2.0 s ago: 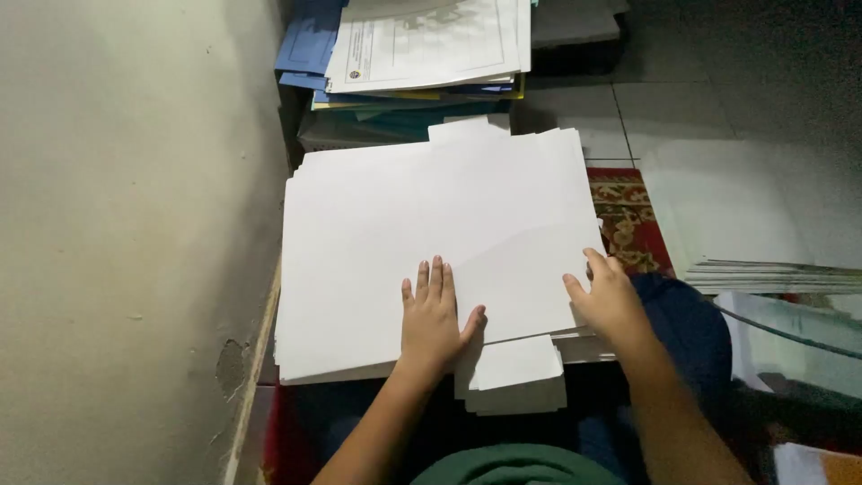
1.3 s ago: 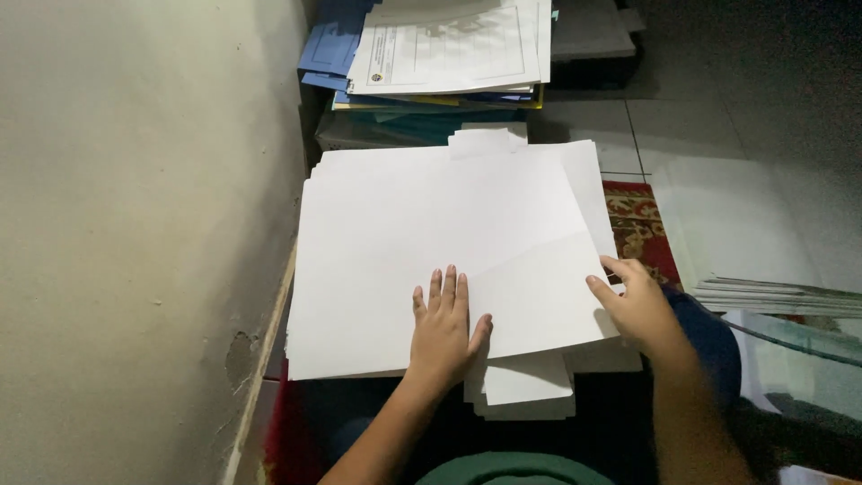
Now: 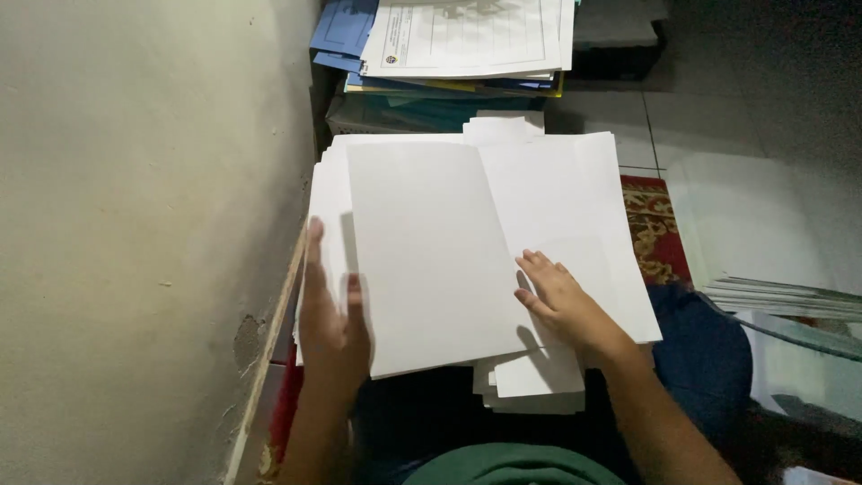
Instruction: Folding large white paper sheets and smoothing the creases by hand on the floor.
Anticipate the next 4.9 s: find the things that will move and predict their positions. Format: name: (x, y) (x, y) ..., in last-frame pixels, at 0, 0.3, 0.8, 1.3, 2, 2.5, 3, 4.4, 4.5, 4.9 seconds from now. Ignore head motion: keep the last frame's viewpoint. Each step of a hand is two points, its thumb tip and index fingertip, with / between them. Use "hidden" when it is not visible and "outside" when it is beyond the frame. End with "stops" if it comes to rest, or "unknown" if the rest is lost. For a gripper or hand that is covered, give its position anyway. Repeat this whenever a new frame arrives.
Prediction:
left hand: (356, 277)/(314, 223) (511, 261)/(514, 224) (489, 203)/(487, 178) (470, 207)/(466, 174) (467, 208)/(466, 174) (465, 207)/(464, 176) (465, 206)/(466, 173) (498, 242)/(489, 210) (491, 237)/(484, 209) (470, 227)/(467, 197)
right hand: (513, 294)/(515, 259) (508, 302)/(511, 260) (488, 281)/(495, 245) (491, 235)/(489, 202) (499, 291)/(502, 254) (466, 180)/(469, 152) (497, 290)/(502, 253) (498, 298)/(505, 259) (493, 267)/(499, 231) (474, 188)/(483, 161)

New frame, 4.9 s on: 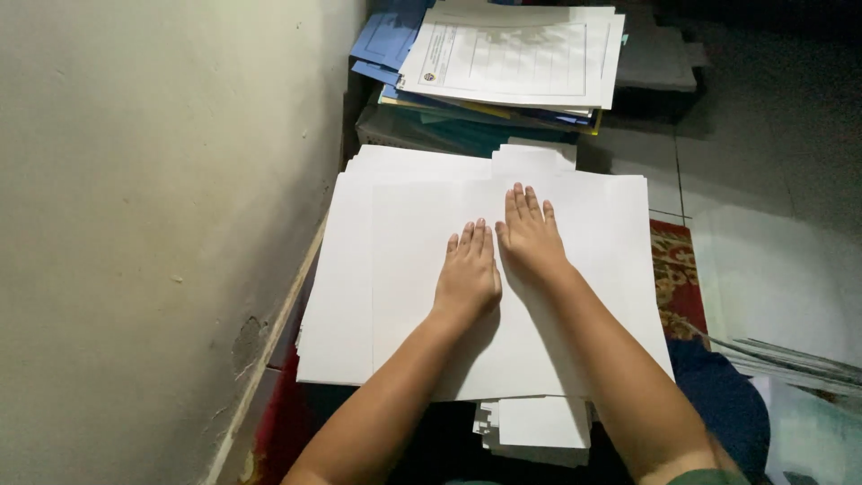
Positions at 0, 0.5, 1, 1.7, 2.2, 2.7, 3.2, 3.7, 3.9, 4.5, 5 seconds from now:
white paper folder sheet: (447, 287) (450, 296) (453, 288) (439, 334) (423, 347) (557, 45) (503, 55) (511, 67) stops
white paper folder sheet: hidden hidden hidden hidden hidden (479, 300) (479, 300) (479, 300) (479, 300) (482, 302) (497, 297)
left hand: (489, 263)/(489, 231) (518, 279)/(513, 243) (524, 207)/(515, 176) (493, 459)/(513, 366) (521, 466)/(516, 353) (504, 343)/(489, 295) (504, 341)/(490, 293) (505, 342)/(492, 293) (505, 342)/(494, 296) (494, 337)/(489, 304) (440, 311)/(487, 299)
right hand: (497, 222)/(509, 196) (514, 349)/(523, 311) (513, 374)/(526, 328) (519, 370)/(536, 330) (512, 345)/(500, 333) (604, 71)/(589, 59) (548, 125)/(523, 107) (593, 255)/(594, 238) (628, 340)/(644, 315) (630, 335)/(628, 304) (534, 350)/(522, 306)

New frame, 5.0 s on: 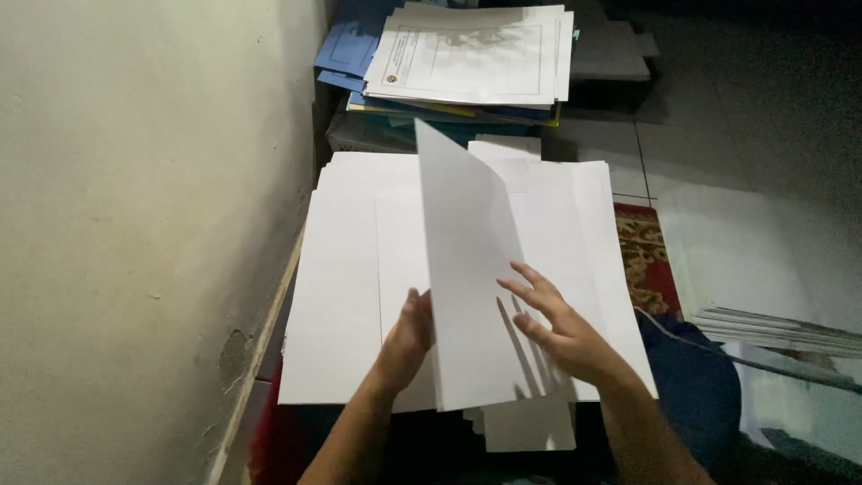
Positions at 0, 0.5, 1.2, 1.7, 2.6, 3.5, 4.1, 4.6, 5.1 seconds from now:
white paper folder sheet: (474, 276) (455, 293) (461, 292) (461, 292) (456, 289) (462, 290) stops
left hand: (420, 292)/(464, 278) (401, 317)/(362, 275) (500, 239)/(501, 212) (486, 231)/(486, 204) (482, 231)/(481, 199) (488, 231)/(480, 198) (447, 302)/(420, 273) (409, 216)/(380, 195) (490, 339)/(508, 309)
right hand: (511, 320)/(498, 282) (501, 325)/(513, 285) (502, 323)/(519, 283) (498, 304)/(513, 267) (520, 323)/(522, 284) (494, 233)/(501, 201) (500, 268)/(511, 235) stops

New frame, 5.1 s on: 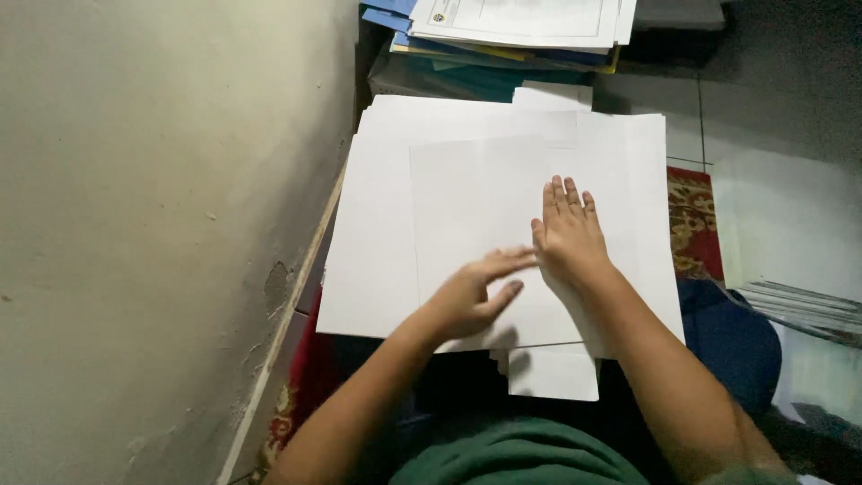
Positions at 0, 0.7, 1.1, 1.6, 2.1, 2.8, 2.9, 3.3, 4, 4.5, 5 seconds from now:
white paper folder sheet: (496, 240) (487, 237) (487, 240) (489, 242) (487, 238) (490, 247) (495, 248) (546, 138) (506, 198) (533, 76) outside
left hand: (521, 288)/(541, 259) (442, 195)/(432, 166) (444, 196)/(432, 166) (442, 198)/(430, 169) (441, 195)/(424, 168) (442, 199)/(422, 166) (442, 199)/(423, 168) (435, 187)/(424, 162) (475, 240)/(466, 238) (480, 223)/(491, 232) (486, 236)/(497, 235)
right hand: (534, 220)/(548, 189) (460, 178)/(473, 147) (542, 280)/(553, 244) (516, 207)/(541, 180) (490, 164)/(513, 138) (562, 300)/(588, 267) (571, 280)/(580, 256) (607, 230)/(600, 225) (625, 260)/(630, 246) (616, 173)/(632, 150) (600, 32)/(602, 9)

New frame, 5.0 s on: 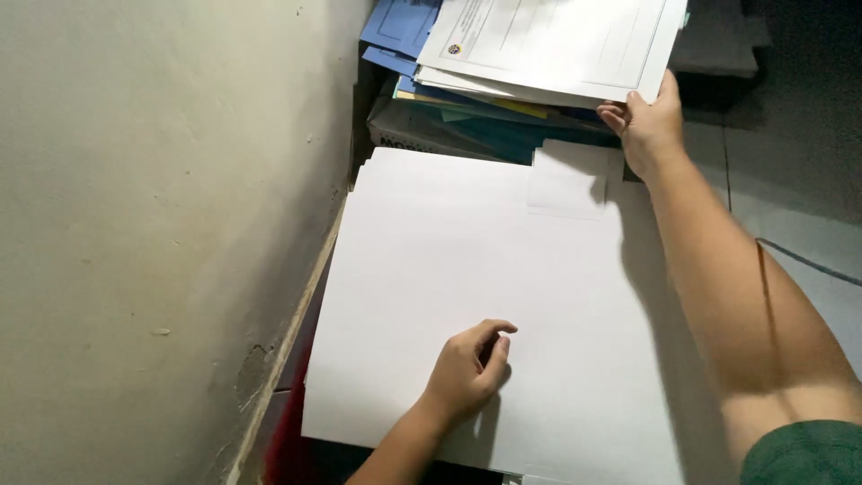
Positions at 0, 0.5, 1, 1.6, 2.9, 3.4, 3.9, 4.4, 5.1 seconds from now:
white paper folder sheet: (552, 38) (588, 59) stops
white paper folder sheet: (519, 317) (519, 317) (519, 317) (514, 320) (500, 297) stops
left hand: (505, 343)/(517, 338) (507, 347)/(519, 342) (527, 408)/(530, 392) (529, 400)/(533, 388) (541, 437)/(538, 445) (545, 436)/(550, 393) (547, 441)/(540, 380) (540, 435)/(536, 372) (536, 436)/(537, 372)
right hand: (637, 93)/(640, 68) (596, 302)/(579, 277) outside/(569, 472) (602, 469)/(595, 469) (612, 428)/(605, 420) (546, 426)/(555, 375) (568, 390)/(596, 345) (557, 391)/(589, 341) (551, 395)/(575, 338)

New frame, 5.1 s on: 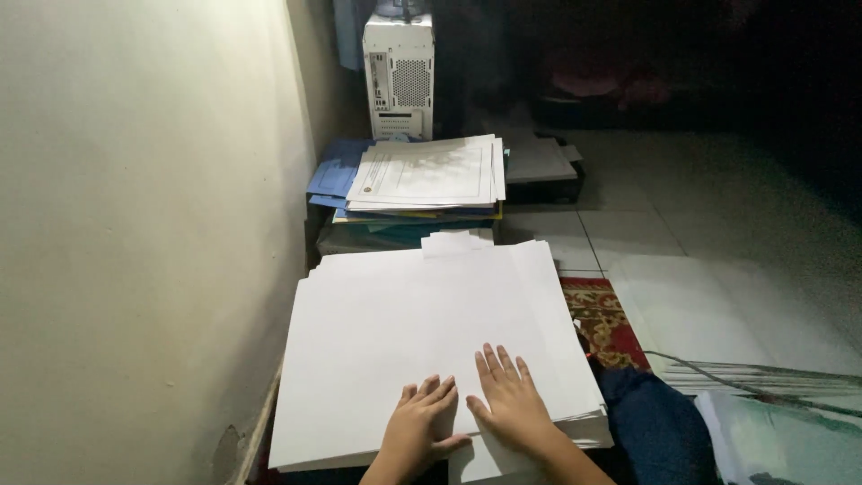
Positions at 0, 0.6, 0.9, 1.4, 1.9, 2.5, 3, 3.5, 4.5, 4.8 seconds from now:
white paper folder sheet: (431, 348) (431, 348) (429, 350) (425, 358) (427, 354) (423, 355) (376, 325) (388, 345) (374, 351) (376, 347)
left hand: (468, 441)/(458, 388) (464, 438)/(456, 386) (463, 439)/(455, 387) (466, 444)/(455, 393) (463, 445)/(454, 395) (459, 420)/(448, 417) (493, 457)/(503, 442) (406, 440)/(438, 403) (473, 424)/(481, 387) (470, 438)/(488, 403)
right hand: (467, 398)/(477, 353) (466, 395)/(476, 352) (464, 389)/(480, 348) (469, 391)/(484, 349) (469, 388)/(476, 348) (488, 408)/(474, 395) (440, 419)/(424, 392) (492, 391)/(492, 359) (490, 381)/(491, 344) (488, 372)/(492, 336)

